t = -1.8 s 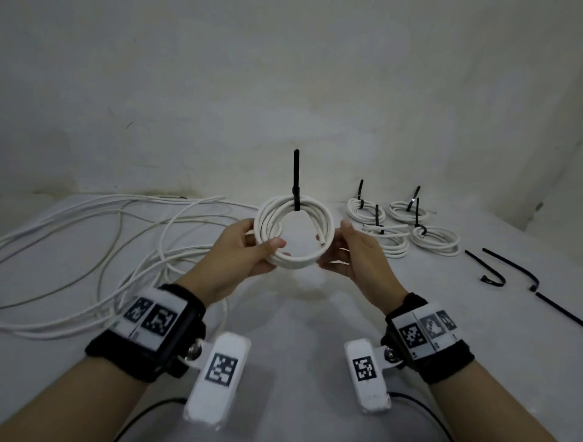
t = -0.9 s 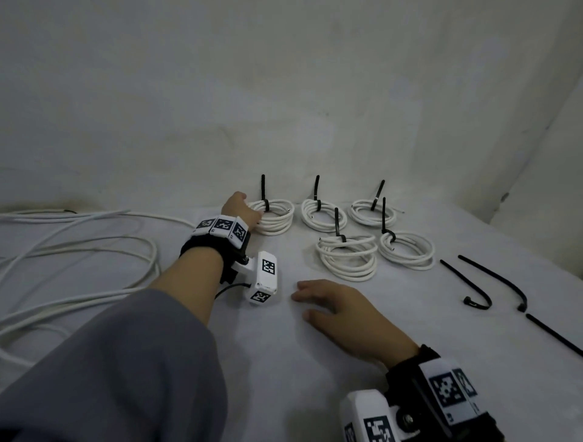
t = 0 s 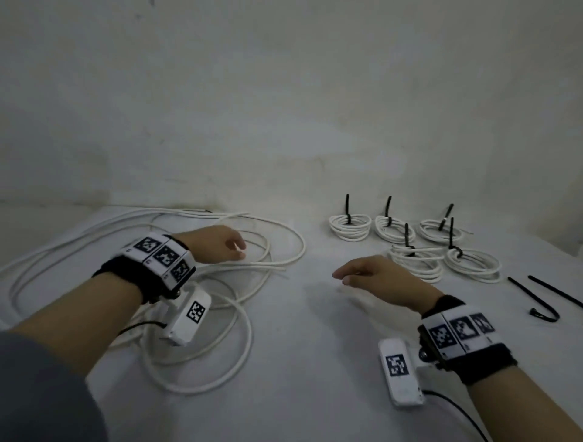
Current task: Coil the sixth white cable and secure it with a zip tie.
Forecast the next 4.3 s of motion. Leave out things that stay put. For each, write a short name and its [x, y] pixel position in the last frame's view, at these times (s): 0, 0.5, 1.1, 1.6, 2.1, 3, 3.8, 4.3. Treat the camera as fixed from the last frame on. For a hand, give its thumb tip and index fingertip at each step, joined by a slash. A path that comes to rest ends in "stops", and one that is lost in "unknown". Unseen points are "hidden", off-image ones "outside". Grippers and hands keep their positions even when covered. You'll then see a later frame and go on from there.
long white cable: [228, 296] [232, 292] [212, 257] [256, 316] [265, 291] [247, 257] [243, 267] [270, 288]
left hand: [246, 254]/[245, 251] [219, 287]/[224, 272] [228, 229]/[235, 239] [239, 168]/[267, 205] [221, 171]/[236, 213] [210, 172]/[219, 179] [238, 217]/[249, 237] [270, 245]/[275, 268]
right hand: [343, 279]/[333, 277] [273, 270]/[271, 268] [271, 174]/[258, 182] [268, 220]/[274, 229] [334, 248]/[340, 253] [302, 306]/[281, 298] [244, 289]/[244, 287] [265, 266]/[276, 257]

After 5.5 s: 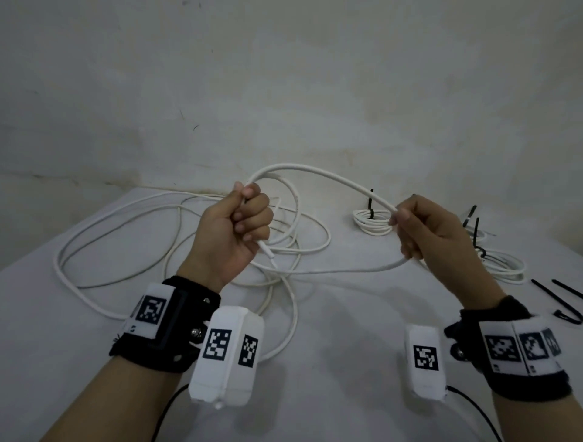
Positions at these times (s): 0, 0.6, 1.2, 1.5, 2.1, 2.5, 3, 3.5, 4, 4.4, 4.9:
long white cable: [291, 223] [275, 213] [329, 272] [334, 259] [325, 264] [324, 260] [324, 262] [292, 233] [261, 208] [256, 205] [322, 267]
left hand: [244, 181]/[246, 195] [221, 178]/[227, 189] [333, 233]/[334, 264] [313, 210]/[325, 250] [317, 220]/[310, 249] [305, 214]/[308, 239] [310, 216]/[298, 242] [259, 193]/[253, 213] [218, 174]/[214, 194] [208, 168]/[221, 192] [316, 228]/[319, 258]
right hand: [397, 206]/[394, 222] [363, 247]/[353, 244] [329, 250]/[340, 245] [345, 224]/[331, 228] [350, 217]/[339, 255] [352, 220]/[332, 241] [352, 216]/[333, 246] [335, 258]/[323, 259] [391, 234]/[383, 238] [328, 268]/[337, 271] [317, 268]/[329, 264]

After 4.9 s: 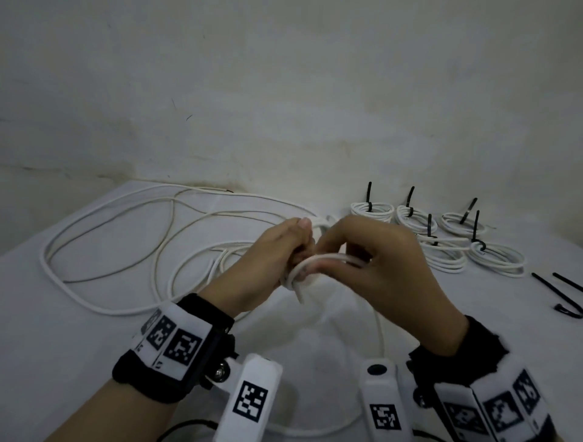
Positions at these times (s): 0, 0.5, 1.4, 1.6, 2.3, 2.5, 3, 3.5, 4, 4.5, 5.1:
long white cable: [312, 260] [323, 266] [295, 252] [275, 235] [235, 211] [233, 210] [296, 255] [300, 274] [261, 242] [233, 221] [278, 235]
left hand: [307, 219]/[310, 250] [303, 211]/[308, 251] [280, 205]/[261, 234] [247, 190]/[236, 223] [179, 169]/[201, 191] [186, 171]/[212, 183] [310, 226]/[306, 248] [305, 221]/[304, 256] [262, 205]/[237, 221] [209, 185]/[200, 207] [252, 192]/[256, 218]
right hand: [307, 260]/[319, 257] [337, 221]/[329, 215] [328, 250]/[325, 257] [333, 252]/[336, 263] [355, 252]/[349, 249] [346, 259]/[339, 259] [308, 266]/[299, 272] [323, 249]/[327, 243] [400, 231]/[406, 226] [382, 275]/[384, 269] [317, 204]/[312, 212]

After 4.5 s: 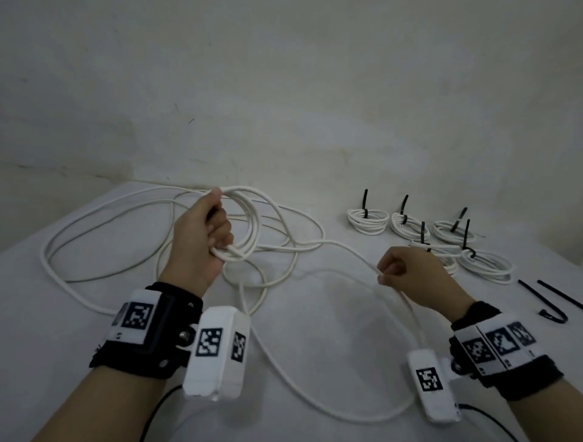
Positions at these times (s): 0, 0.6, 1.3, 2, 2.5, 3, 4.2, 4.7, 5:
long white cable: [240, 225] [285, 239] [240, 209] [248, 217] [264, 271] [285, 268] [279, 235] [290, 240] [299, 244]
left hand: [218, 189]/[211, 210] [262, 198]/[265, 223] [177, 174]/[216, 189] [225, 176]/[249, 194] [266, 202]/[291, 222] [281, 222]/[269, 242] [263, 209]/[260, 222] [290, 225]/[287, 204] [290, 214]/[295, 220]
right hand: [380, 280]/[382, 274] [322, 210]/[316, 218] [307, 236]/[308, 235] [306, 279]/[285, 280] [242, 263]/[251, 255] [255, 247]/[282, 226] [302, 224]/[288, 218] [311, 223]/[293, 215] [321, 219]/[301, 232]

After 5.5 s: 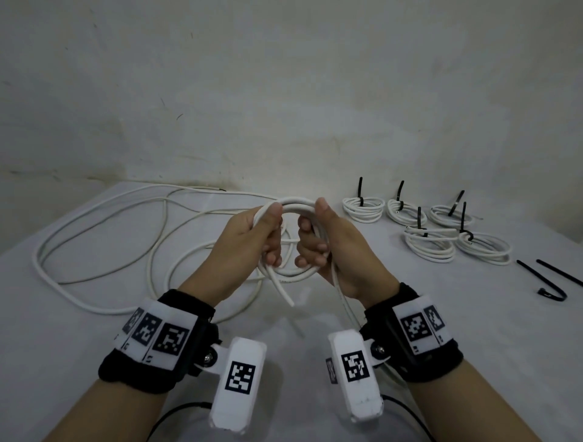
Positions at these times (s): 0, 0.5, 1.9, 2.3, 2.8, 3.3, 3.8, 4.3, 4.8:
long white cable: [291, 237] [303, 203] [367, 181] [344, 200] [321, 218] [302, 230] [291, 241] [279, 258] [291, 257]
left hand: [279, 200]/[279, 229] [324, 277]/[334, 337] [319, 225]/[331, 233] [287, 226]/[289, 222] [254, 207]/[271, 202] [262, 203]/[273, 164] [274, 199]/[295, 179] [285, 224]/[282, 232] [303, 221]/[294, 231]
right hand: [319, 195]/[304, 229] [368, 175]/[329, 209] [443, 166]/[393, 193] [402, 185]/[364, 210] [373, 198]/[345, 223] [346, 198]/[321, 228] [324, 202]/[305, 235] [309, 210]/[293, 217] [304, 215]/[298, 208]

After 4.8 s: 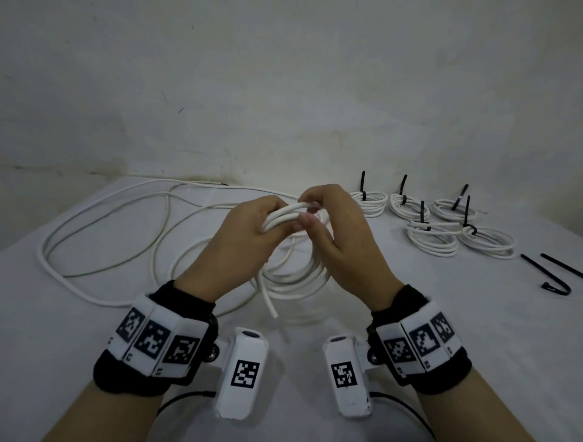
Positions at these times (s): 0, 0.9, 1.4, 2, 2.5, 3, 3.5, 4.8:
long white cable: [292, 251] [289, 225] [301, 230] [310, 235] [367, 212] [333, 223] [319, 230] [318, 222]
left hand: [304, 214]/[295, 224] [269, 176]/[264, 211] [278, 186]/[278, 225] [295, 193]/[295, 229] [303, 285]/[303, 252] [298, 215]/[293, 220] [292, 230]/[311, 226] [293, 208]/[308, 217]
right hand: [305, 208]/[299, 201] [314, 199]/[300, 182] [333, 194]/[309, 216] [341, 177]/[334, 229] [415, 176]/[392, 216] [380, 184]/[360, 225] [365, 183]/[349, 230] [368, 204]/[337, 232]

